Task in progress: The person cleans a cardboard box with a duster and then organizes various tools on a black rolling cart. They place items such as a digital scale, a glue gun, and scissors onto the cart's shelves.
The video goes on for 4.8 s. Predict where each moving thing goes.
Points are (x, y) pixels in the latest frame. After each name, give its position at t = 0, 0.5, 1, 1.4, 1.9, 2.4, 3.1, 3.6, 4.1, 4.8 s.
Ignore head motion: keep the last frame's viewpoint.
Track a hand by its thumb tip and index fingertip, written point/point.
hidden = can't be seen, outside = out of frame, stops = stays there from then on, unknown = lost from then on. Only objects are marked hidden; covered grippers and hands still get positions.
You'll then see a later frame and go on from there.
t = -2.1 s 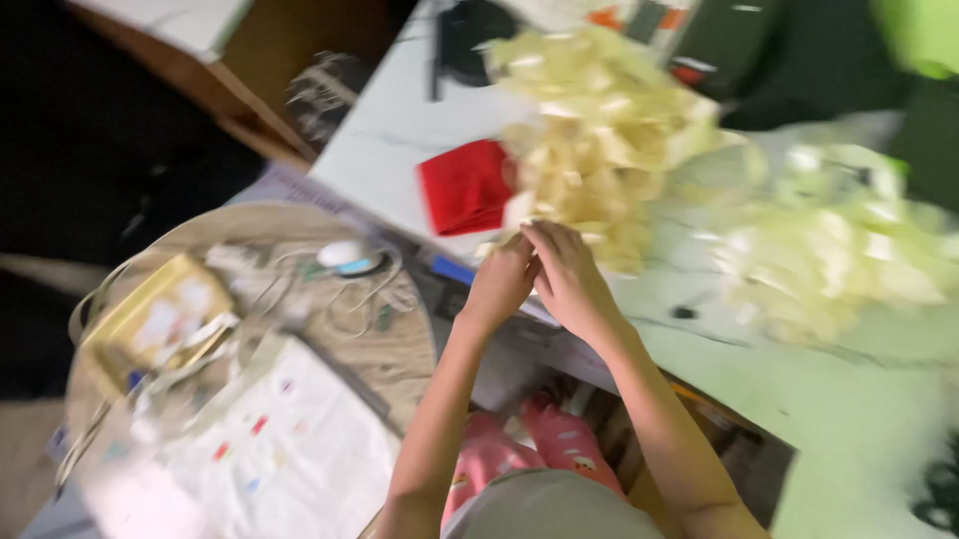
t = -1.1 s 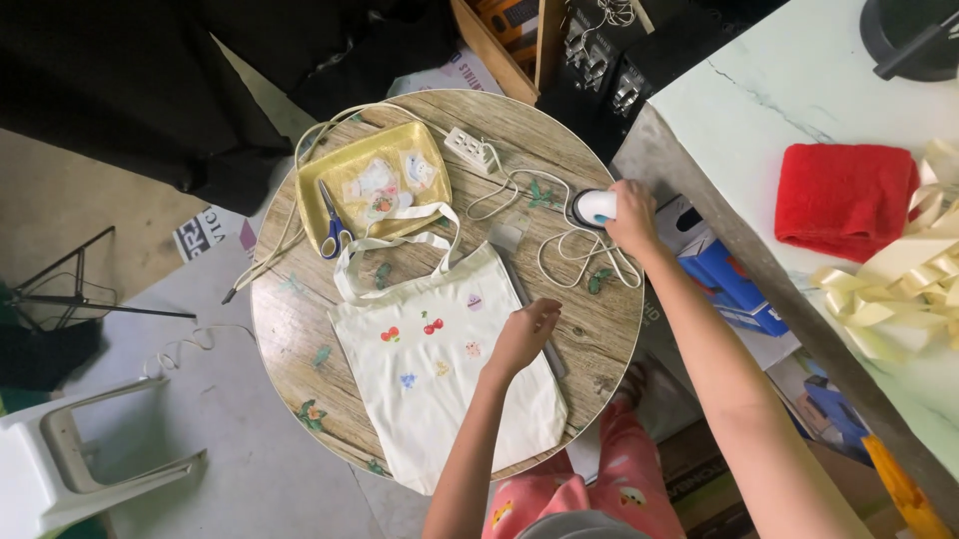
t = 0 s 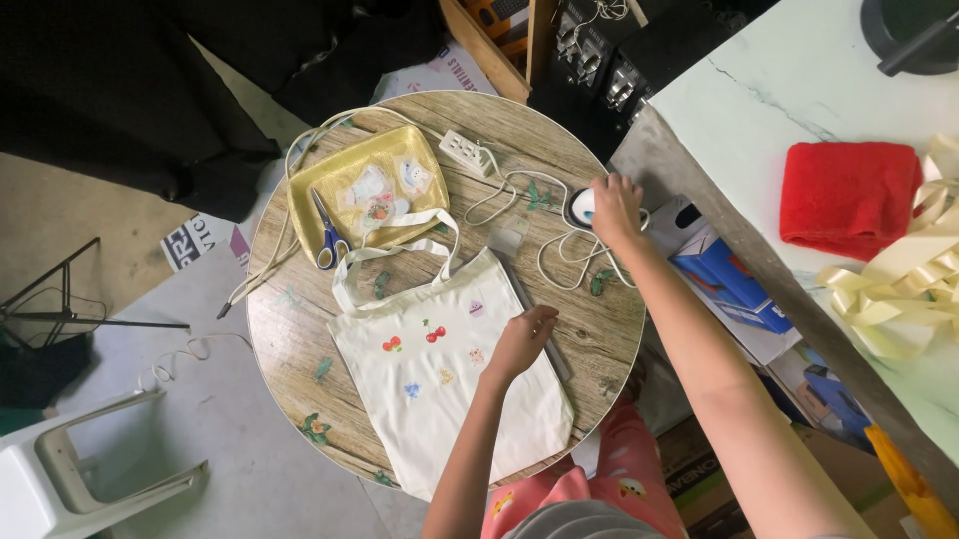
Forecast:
white and blue mini iron: (586, 207) (614, 209) (614, 209) (614, 209) hidden hidden hidden hidden hidden hidden
left hand: (554, 322)/(555, 313) (573, 322)/(577, 310) (685, 357)/(696, 337) outside outside outside outside outside outside outside
right hand: (602, 209)/(594, 186) (584, 264)/(592, 222) (740, 388)/(784, 358) outside outside outside outside outside outside outside

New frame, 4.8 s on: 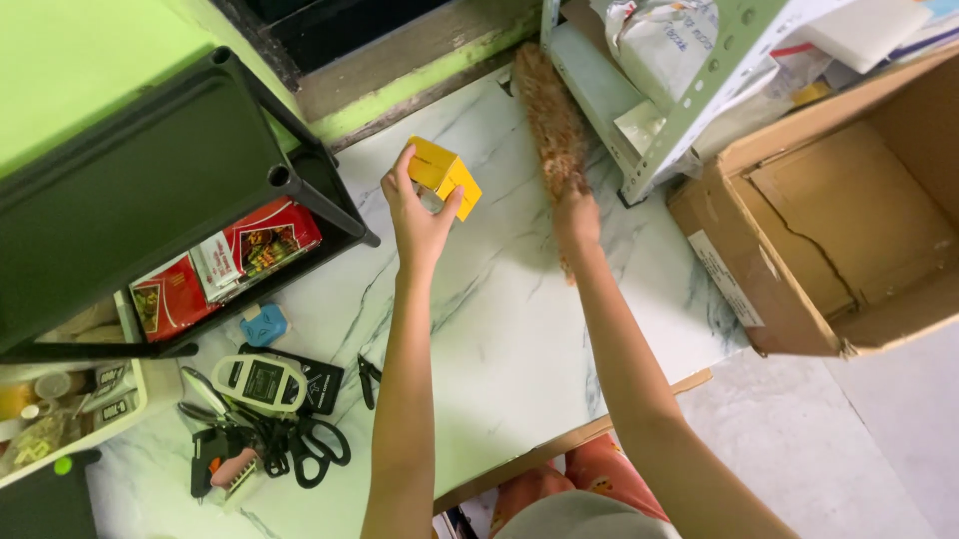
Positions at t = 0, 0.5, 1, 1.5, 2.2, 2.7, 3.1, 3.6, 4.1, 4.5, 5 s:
fluffy orange duster: (557, 147) (510, 271) (531, 275) (560, 308) (583, 375) (722, 451) (782, 538) (747, 504) outside outside outside
small yellow carton: (444, 178) (437, 189) (405, 211) (387, 218) (387, 218) (387, 218) (387, 218) (387, 218) (387, 218) (387, 218) hidden
open brown cardboard box: (832, 217) (832, 217) (832, 217) (832, 217) (832, 217) (832, 217) (748, 301) (894, 412) (949, 442) outside outside
left hand: (460, 189)/(410, 147) (467, 214)/(424, 175) (434, 228)/(392, 199) (443, 281)/(402, 256) (539, 392)/(529, 371) (697, 402)/(661, 361) (733, 351)/(681, 338) (704, 456)/(722, 459) (764, 472)/(753, 435) (930, 465)/outside outside
right hand: (566, 198)/(573, 175) (535, 338)/(541, 301) (551, 334)/(552, 303) (573, 375)/(580, 341) (605, 423)/(600, 399) (716, 504)/(720, 482) outside outside outside outside outside

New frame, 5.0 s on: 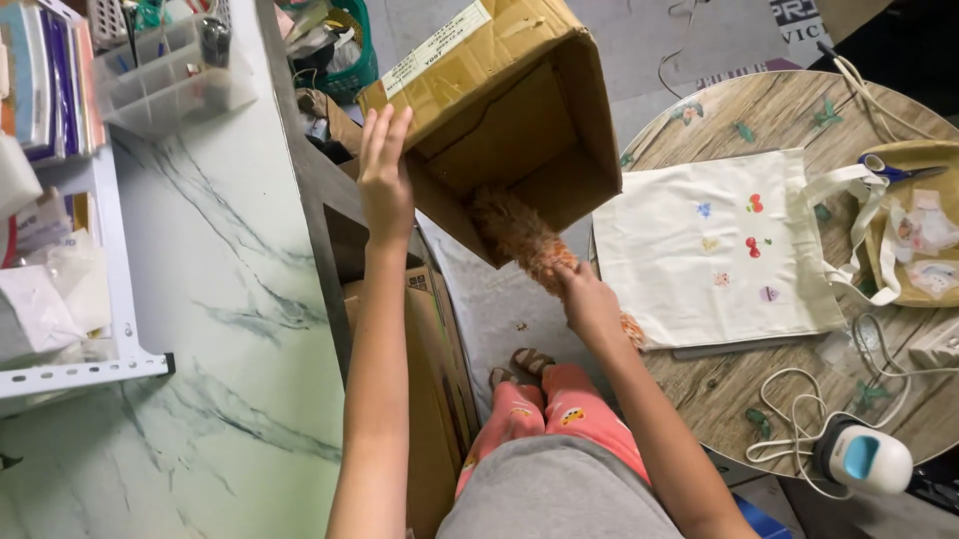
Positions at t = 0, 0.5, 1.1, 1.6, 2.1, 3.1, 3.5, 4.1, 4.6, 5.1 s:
fluffy orange duster: (536, 249) (540, 219) (589, 152) (554, 203) (549, 185) (599, 301) (595, 227) (570, 234) (604, 221) (602, 181)
open brown cardboard box: (491, 127) (507, 114) (500, 134) (470, 124) (473, 103) (563, 161) (520, 100) (466, 99) (405, 167) (407, 190)
left hand: (387, 147)/(404, 106) (392, 124)/(403, 84) (404, 128)/(410, 87) (404, 111)/(422, 85) (372, 126)/(378, 98) (408, 181)/(387, 134) (421, 188)/(414, 177) (387, 216)/(374, 201) (352, 245)/(356, 222) (323, 250)/(324, 224)
right hand: (568, 286)/(556, 262) (575, 269)/(556, 230) (583, 209)/(580, 193) (578, 246)/(568, 223) (567, 249)/(562, 220) (578, 253)/(577, 268) (592, 256)/(600, 250) (604, 277)/(593, 252) (635, 259)/(628, 232) (693, 252)/(677, 224)

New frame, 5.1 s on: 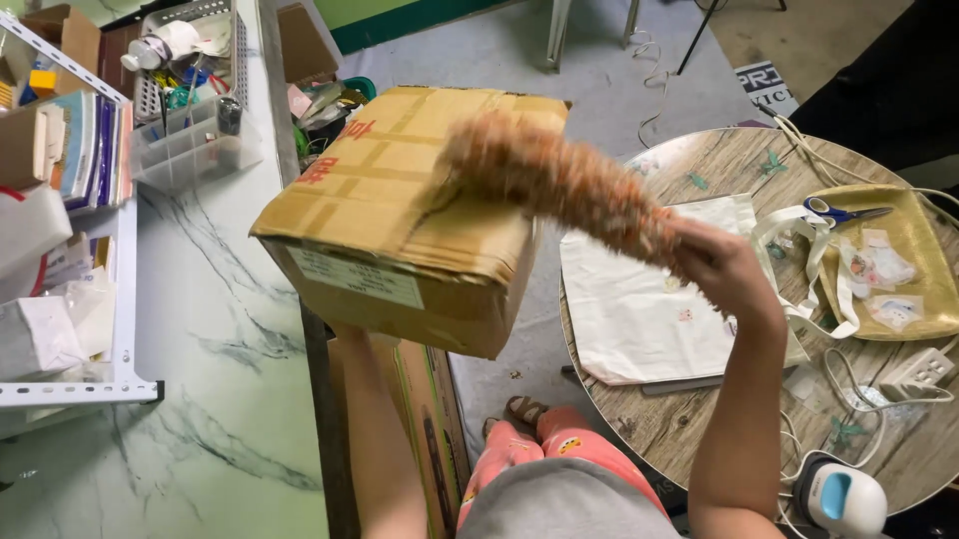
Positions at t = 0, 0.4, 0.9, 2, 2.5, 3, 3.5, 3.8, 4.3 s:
fluffy orange duster: (584, 192) (527, 232) (544, 222) (202, 290) (65, 236) outside stops
open brown cardboard box: (412, 217) (471, 266) (419, 317) (60, 403) (29, 382) (38, 369) outside outside outside
left hand: (335, 267)/(336, 245) (368, 263)/(359, 245) (290, 330)/(286, 322) outside outside outside outside outside outside
right hand: (668, 258)/(652, 233) (622, 262)/(601, 253) (571, 260)/(563, 244) (274, 313)/(268, 293) (214, 303)/(166, 247) (165, 465)/(82, 473) (94, 502)/outside (16, 513)/outside outside

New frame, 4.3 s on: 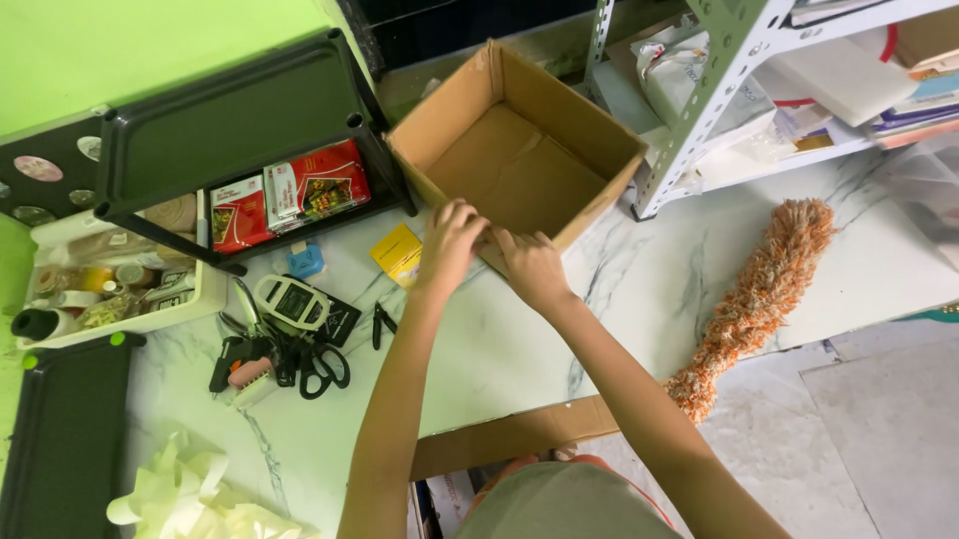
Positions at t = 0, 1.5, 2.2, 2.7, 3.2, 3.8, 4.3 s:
small yellow carton: (399, 255) (399, 255) (399, 255) (399, 255) (399, 255) (328, 327) (481, 317)
open brown cardboard box: (514, 157) (521, 263) (497, 163) (493, 145) (484, 153) stops
left hand: (475, 245)/(483, 220) (494, 356)/(494, 339) (509, 234)/(506, 216) (497, 206)/(495, 187) (417, 253)/(412, 236) (387, 335)/(352, 309) (506, 324)/(488, 283)
right hand: (502, 253)/(500, 233) (613, 351)/(589, 336) (586, 205)/(583, 175) (555, 193)/(569, 152) (483, 260)/(473, 230) (399, 334)/(387, 294) (530, 331)/(541, 276)

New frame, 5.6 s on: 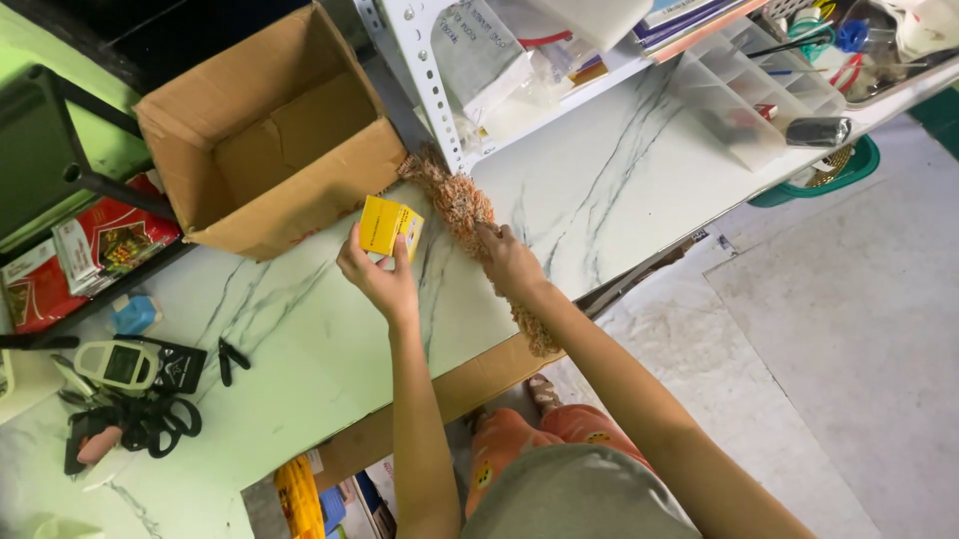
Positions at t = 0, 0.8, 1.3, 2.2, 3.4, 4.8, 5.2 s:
fluffy orange duster: (479, 240) (579, 241) (437, 279) (221, 502) outside outside outside
small yellow carton: (390, 229) (470, 206) (339, 302) outside outside stops
left hand: (401, 237)/(357, 224) (478, 226)/(444, 198) (356, 313)/(310, 305) outside outside outside outside
right hand: (488, 269)/(481, 224) (595, 274)/(596, 236) (491, 302)/(464, 274) (316, 441)/(275, 450) (300, 454)/(260, 472) outside outside

